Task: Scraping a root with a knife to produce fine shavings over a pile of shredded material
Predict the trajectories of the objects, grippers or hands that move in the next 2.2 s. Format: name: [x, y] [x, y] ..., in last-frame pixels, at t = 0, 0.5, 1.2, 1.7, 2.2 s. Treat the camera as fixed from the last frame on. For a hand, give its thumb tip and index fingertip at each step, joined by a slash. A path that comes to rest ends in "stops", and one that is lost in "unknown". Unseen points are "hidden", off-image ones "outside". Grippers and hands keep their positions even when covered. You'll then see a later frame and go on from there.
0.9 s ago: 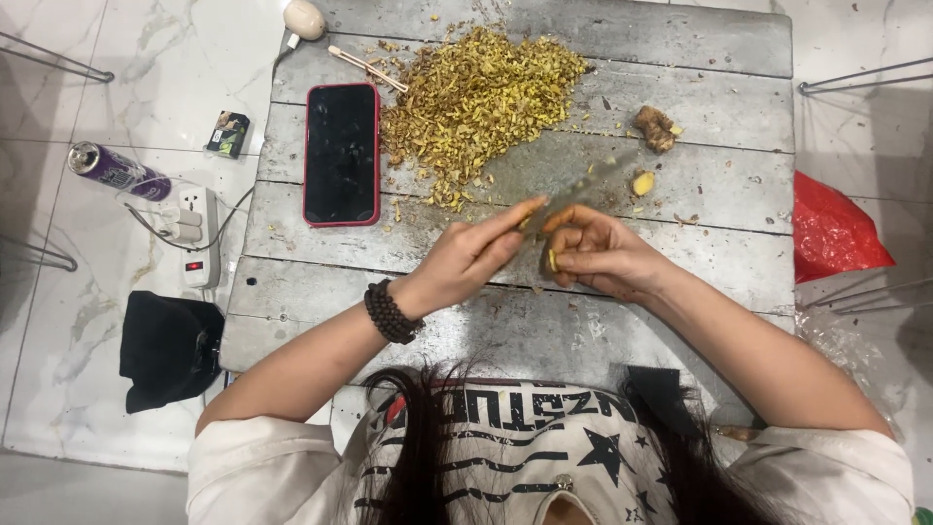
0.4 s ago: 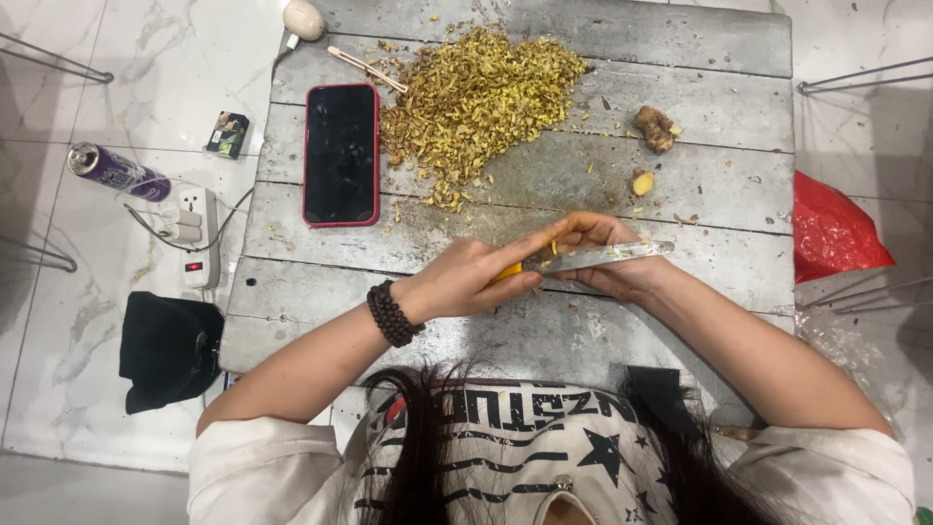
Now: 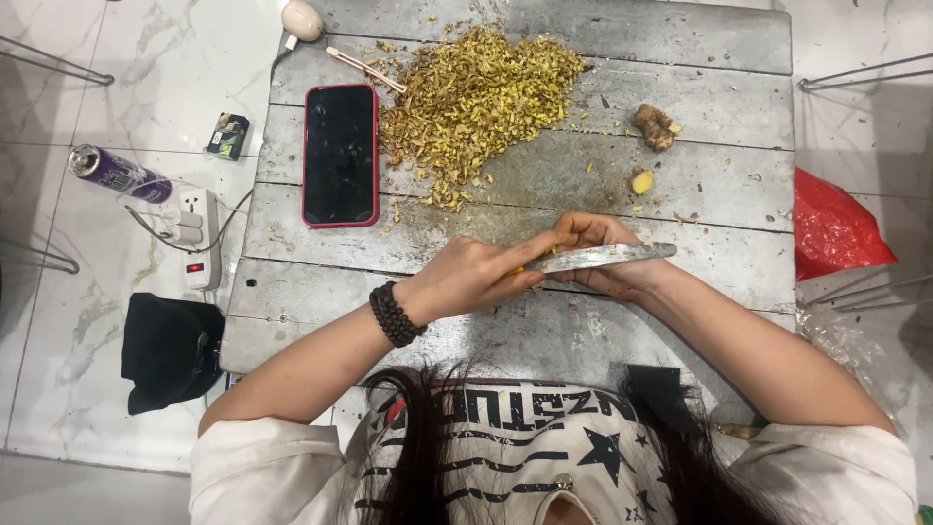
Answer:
knife with yellow handle: [586, 258] [585, 259] [588, 232] [566, 215] [580, 246]
left hand: [530, 276]/[555, 232] [531, 274]/[558, 227] [530, 257]/[554, 228] [522, 245]/[528, 179] [533, 264]/[555, 203]
right hand: [567, 249]/[563, 239] [562, 243]/[562, 230] [563, 249]/[561, 238] [571, 235]/[572, 218] [567, 248]/[563, 235]

